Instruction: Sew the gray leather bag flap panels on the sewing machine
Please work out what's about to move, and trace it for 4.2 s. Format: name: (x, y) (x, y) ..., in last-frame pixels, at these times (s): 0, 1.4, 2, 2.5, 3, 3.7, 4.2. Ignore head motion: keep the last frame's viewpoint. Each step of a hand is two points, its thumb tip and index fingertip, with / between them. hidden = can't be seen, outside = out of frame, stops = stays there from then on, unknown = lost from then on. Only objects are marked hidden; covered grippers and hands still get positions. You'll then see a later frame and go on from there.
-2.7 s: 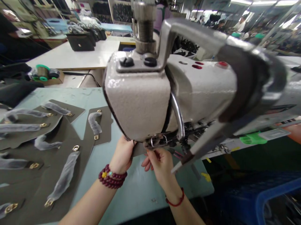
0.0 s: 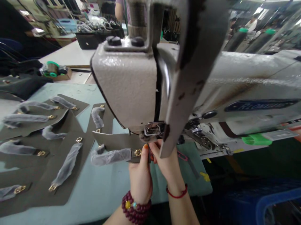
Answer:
gray leather flap panel with wrapped handle: (120, 148) (118, 149) (118, 149) (118, 149) (109, 157) (110, 152) (107, 153)
pink thread snips: (182, 156) (137, 143) (176, 162) (176, 157) stops
left hand: (149, 144)/(150, 147) (89, 117)/(91, 118) unknown
right hand: (150, 140)/(153, 154) (140, 148)/(141, 146) (176, 166)/(173, 170) (150, 155)/(147, 153) (149, 152)/(145, 164) (152, 149)/(147, 160) (147, 153)/(145, 164)

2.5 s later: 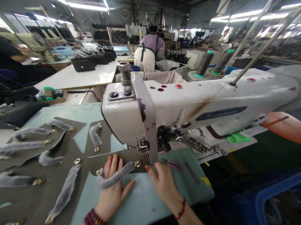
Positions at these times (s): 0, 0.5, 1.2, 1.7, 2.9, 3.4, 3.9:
gray leather flap panel with wrapped handle: (118, 166) (109, 175) (109, 169) (107, 171) (109, 169) (115, 165) (122, 164)
left hand: (131, 179)/(125, 162) (136, 168)/(136, 152) (136, 163)/(130, 158) (128, 160)/(127, 162) unknown
right hand: (149, 166)/(145, 165) (147, 164)/(144, 176) (150, 160)/(146, 171) (145, 165)/(144, 176) (145, 162)/(139, 169) (143, 152)/(139, 163) (142, 151)/(143, 167)

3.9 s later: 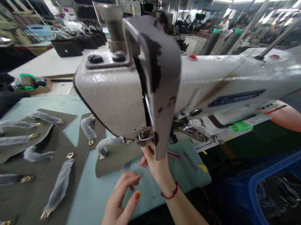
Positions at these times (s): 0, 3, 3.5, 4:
gray leather flap panel with wrapped handle: (120, 156) (123, 167) (114, 171) (127, 187)
left hand: (134, 182)/(137, 170) (135, 166)/(138, 167) unknown
right hand: (142, 143)/(143, 158) (148, 151)/(142, 156) (134, 147)/(130, 157) (139, 149)/(140, 161)

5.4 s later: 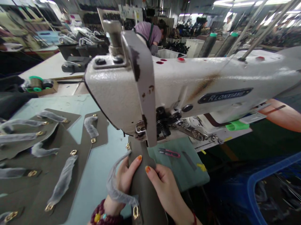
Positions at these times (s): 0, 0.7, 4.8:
gray leather flap panel with wrapped handle: (141, 181) (139, 165) (136, 157)
left hand: (141, 155)/(143, 153) (137, 139)/(139, 138) (131, 141)/(136, 140)
right hand: (146, 167)/(151, 181) (143, 147)/(149, 159) (143, 150)/(140, 161)

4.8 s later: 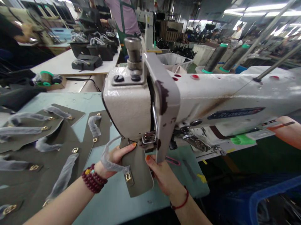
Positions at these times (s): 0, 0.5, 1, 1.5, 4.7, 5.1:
gray leather flap panel with wrapped handle: (136, 162) (133, 158) (134, 159) (134, 158) (131, 155) (131, 157)
left hand: (133, 146)/(138, 145) (140, 146)/(144, 143) (139, 145)/(144, 138) (139, 143)/(142, 140) (131, 141)/(129, 135) (132, 173)/(140, 171)
right hand: (145, 156)/(140, 167) (141, 161)/(142, 171) (142, 159)/(144, 170) (142, 156)/(140, 165) (144, 158)/(142, 170) (144, 163)/(142, 176)

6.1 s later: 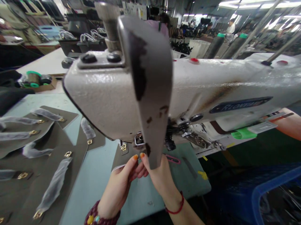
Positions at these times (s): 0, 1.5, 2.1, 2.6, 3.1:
gray leather flap panel with wrapped handle: (128, 152) (116, 157) (108, 162) (99, 168) (100, 163)
left hand: (139, 156)/(141, 171) (147, 161)/(141, 155) (128, 165)/(134, 143) (134, 162)/(133, 146) (134, 159)/(131, 150)
right hand: (139, 152)/(140, 167) (152, 160)/(149, 164) (139, 151)/(143, 164) (144, 149)/(147, 163) (144, 158)/(138, 167)

